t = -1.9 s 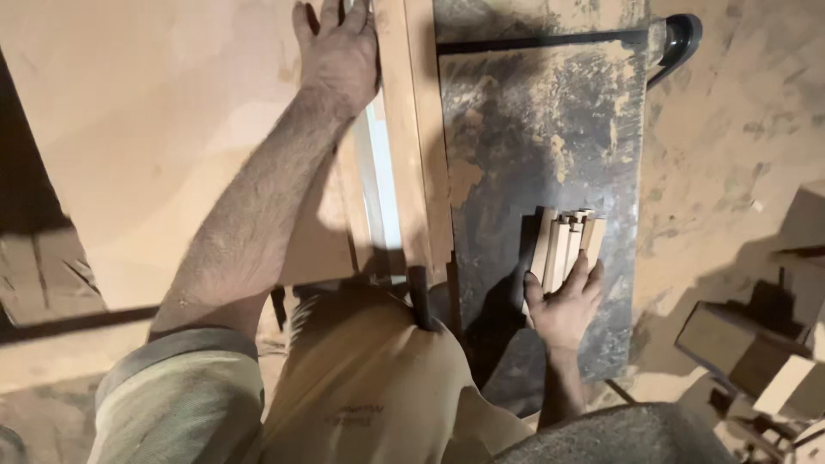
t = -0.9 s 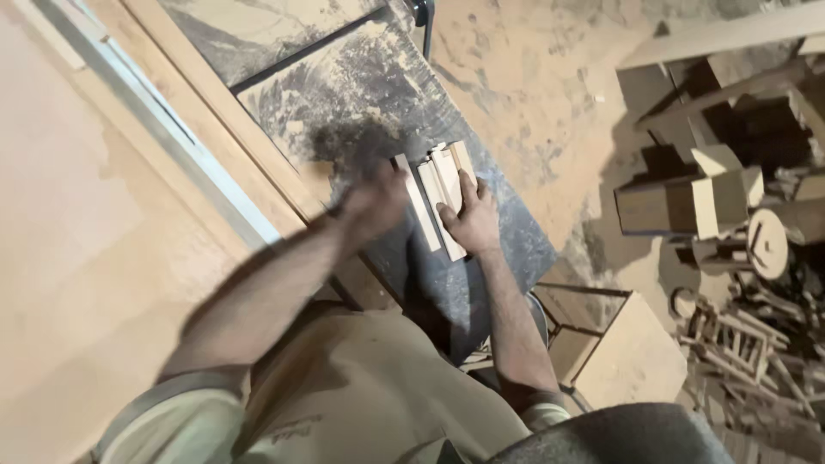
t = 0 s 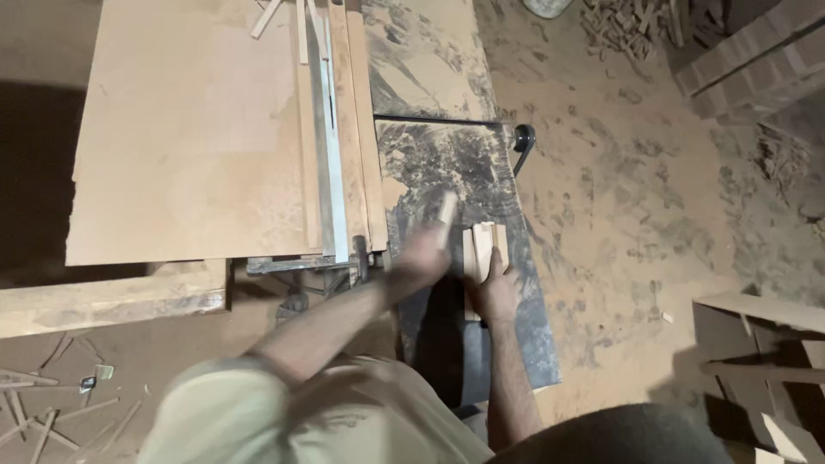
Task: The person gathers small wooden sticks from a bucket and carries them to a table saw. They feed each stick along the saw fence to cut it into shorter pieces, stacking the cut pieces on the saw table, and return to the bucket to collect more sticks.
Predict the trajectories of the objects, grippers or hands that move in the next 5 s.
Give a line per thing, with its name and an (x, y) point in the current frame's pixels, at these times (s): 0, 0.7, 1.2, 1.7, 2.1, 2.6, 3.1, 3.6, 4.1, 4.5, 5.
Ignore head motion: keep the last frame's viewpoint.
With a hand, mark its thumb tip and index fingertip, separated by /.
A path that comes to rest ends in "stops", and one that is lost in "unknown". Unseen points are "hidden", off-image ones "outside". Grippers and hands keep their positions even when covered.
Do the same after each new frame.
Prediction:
bundle of small wooden sticks: (485, 260) (486, 272) (490, 276) (487, 281) (487, 284) (480, 287) (486, 275) (491, 261) (492, 255) (483, 272) (484, 278)
small wooden stick: (445, 222) (335, 198) (333, 161) (325, 123) (323, 101) (319, 69) hidden hidden hidden hidden hidden
small wooden stick: hidden hidden hidden hidden hidden hidden (465, 266) (469, 260) (454, 239) (313, 189) (335, 204)
left hand: (435, 251)/(434, 230) (339, 232)/(333, 201) (331, 195)/(329, 169) (317, 143)/(319, 126) (314, 84)/(310, 66) (414, 203)/(420, 196) (468, 296)/(468, 282) (475, 290)/(464, 266) (449, 265)/(453, 251) (323, 217)/(319, 199) (341, 241)/(336, 209)
right hand: (461, 277)/(498, 248) (464, 289)/(501, 258) (467, 297)/(503, 266) (463, 301)/(502, 275) (462, 300)/(503, 280) (473, 296)/(506, 276) (471, 296)/(508, 270) (478, 285)/(509, 252) (476, 277)/(506, 248) (466, 293)/(493, 266) (467, 302)/(497, 271)

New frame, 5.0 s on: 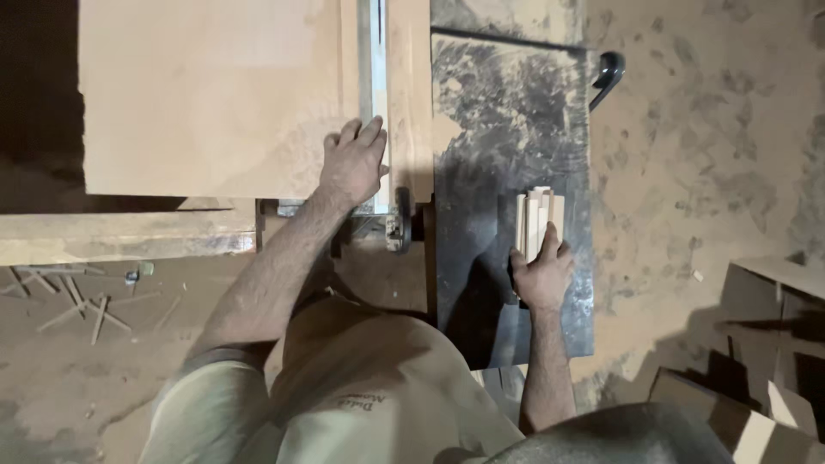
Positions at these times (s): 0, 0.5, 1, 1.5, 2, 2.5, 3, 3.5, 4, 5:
bundle of small wooden sticks: (538, 229) (538, 235) (537, 236) (535, 235) (539, 246) (559, 247) (524, 226) (517, 221) (523, 225) (522, 234)
small wooden stick: (380, 129) (380, 83) (374, 19) outside outside hidden hidden hidden hidden hidden
small wooden stick: hidden hidden hidden hidden hidden (522, 234) (410, 125) (382, 123) (385, 91) outside
left hand: (383, 172)/(379, 134) (383, 142)/(378, 94) (378, 77)/(374, 27) (380, 5)/outside (462, 71)/(465, 54) (522, 259)/(523, 238) (409, 175)/(408, 148) (377, 160)/(380, 134) (382, 137)/(382, 102) outside
right hand: (514, 253)/(554, 223) (515, 260)/(555, 229) (512, 259)/(554, 233) (511, 255)/(553, 233) (519, 257)/(564, 243) (537, 259)/(582, 244) (504, 249)/(538, 224) (496, 244)/(533, 215) (503, 248)/(537, 223) (497, 258)/(540, 236)

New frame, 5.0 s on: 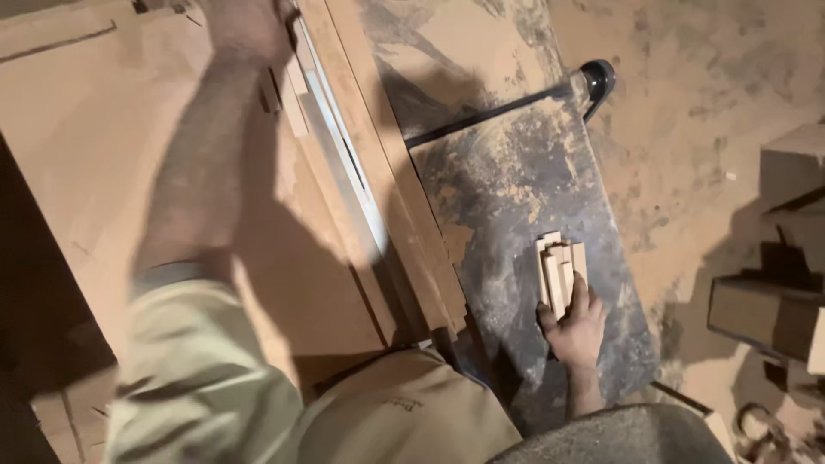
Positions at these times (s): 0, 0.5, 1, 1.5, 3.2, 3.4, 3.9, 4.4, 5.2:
bundle of small wooden sticks: (559, 276) (572, 284) (565, 285) (572, 263) (582, 273) (585, 270) (585, 269) (594, 275) (570, 259)
small wooden stick: hidden hidden hidden (548, 291) (374, 187) (359, 153) (338, 118) (313, 78) hidden
small wooden stick: hidden hidden hidden hidden hidden hidden hidden (553, 261) (362, 230)
small wooden stick: hidden hidden hidden hidden hidden hidden hidden (571, 256) (551, 239)
left hand: (290, 21)/(279, 6) (290, 103)/(302, 65) (334, 91)/(348, 70) (539, 292)/(535, 268) (390, 226)/(370, 184) (374, 197)/(358, 155) unknown
right hand: (542, 308)/(580, 275) (551, 315)/(591, 282) (550, 314)/(589, 283) (559, 296)/(600, 262) (568, 304)/(608, 271) (570, 304)/(609, 271) (567, 302)/(607, 272) (572, 295)/(620, 269) (555, 287)/(587, 253)

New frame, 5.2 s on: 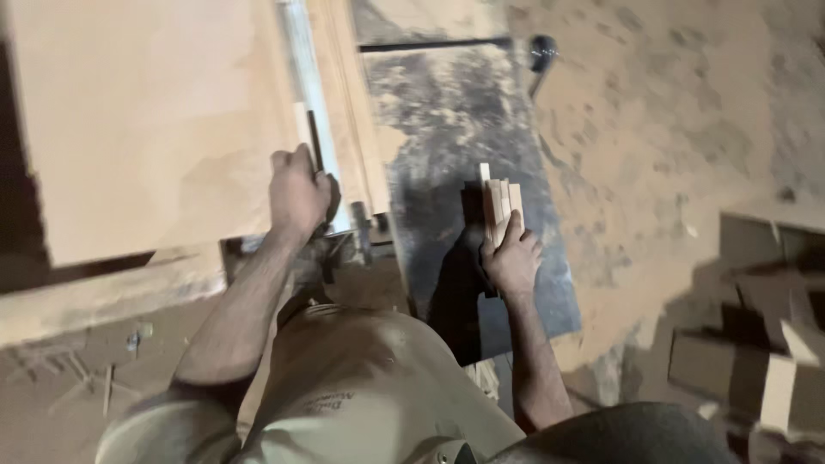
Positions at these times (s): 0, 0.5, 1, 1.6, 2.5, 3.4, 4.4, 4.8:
bundle of small wooden sticks: (503, 217) (476, 215) (479, 220) (474, 217) (468, 239) (506, 243) stops
small wooden stick: (304, 137) (335, 153) (328, 117) (309, 62) hidden hidden hidden hidden
small wooden stick: (487, 197) (454, 197) (457, 205) (451, 203) (446, 203) (394, 101) (326, 138) (319, 101)
left hand: (327, 176)/(318, 155) (343, 190)/(333, 156) (336, 160)/(325, 123) (317, 101)/(308, 62) outside (382, 134)/(372, 130) (334, 179)/(328, 139) (333, 149)/(321, 104)
right hand: (486, 243)/(518, 212) (463, 238)/(490, 204) (464, 243)/(491, 214) (458, 242)/(488, 212) (450, 264)/(494, 245) (484, 264)/(528, 241) (485, 264)/(525, 241) (488, 271)/(528, 248)

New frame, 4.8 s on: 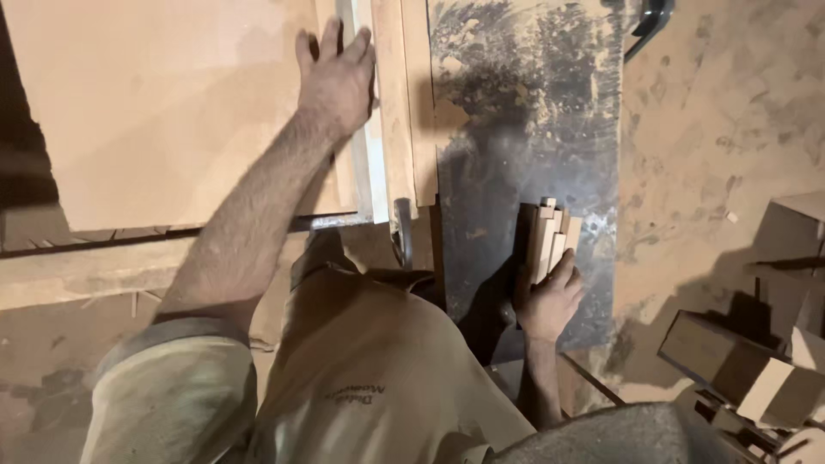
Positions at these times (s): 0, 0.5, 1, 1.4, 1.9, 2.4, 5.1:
bundle of small wooden sticks: (550, 245) (548, 246) (538, 229) (568, 246) (566, 238) (528, 203) (565, 223)
small wooden stick: (366, 45) outside outside outside hidden hidden hidden
small wooden stick: hidden hidden hidden (523, 234) (528, 209) (371, 113) hidden
left hand: (374, 106)/(367, 46) (361, 28)/outside outside (473, 161)/(477, 151) (527, 217)/(541, 185) (378, 142)/(375, 124) (465, 134)/(480, 118)
right hand: (523, 267)/(573, 252) (522, 270)/(573, 256) (513, 248)/(560, 238) (541, 255)/(597, 255) (538, 258)/(589, 243) (507, 228)/(550, 201) (537, 235)/(591, 228)

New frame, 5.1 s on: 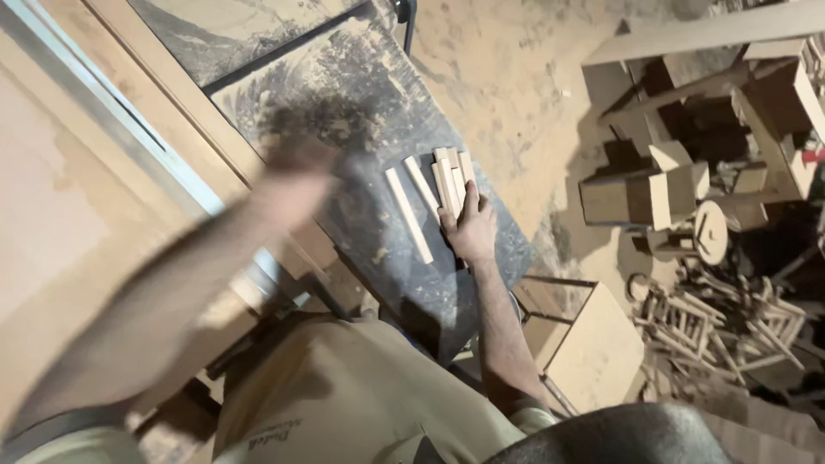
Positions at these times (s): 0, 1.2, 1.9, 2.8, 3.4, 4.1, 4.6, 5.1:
bundle of small wooden sticks: (454, 188) (422, 191) (426, 196) (419, 192) (456, 177) (443, 179) (446, 182) (449, 184)
small wooden stick: (409, 215) (232, 202) (183, 148) (111, 79) (52, 23) hidden hidden hidden
small wooden stick: (424, 191) hidden hidden (403, 193) (399, 194) (231, 201) (222, 179) (161, 120)
left hand: (331, 177)/(334, 158) (261, 235)/(238, 209) (229, 193)/(180, 149) outside (414, 196)/(405, 188) (252, 223)/(240, 207) (259, 222)/(228, 186) (203, 162)/(162, 119)
right hand: (440, 211)/(473, 180) (418, 223)/(439, 179) (421, 224)/(442, 187) (417, 218)/(445, 185) (445, 203)/(470, 170) (437, 209)/(457, 173) (441, 211)/(463, 177) (443, 214)/(467, 180)

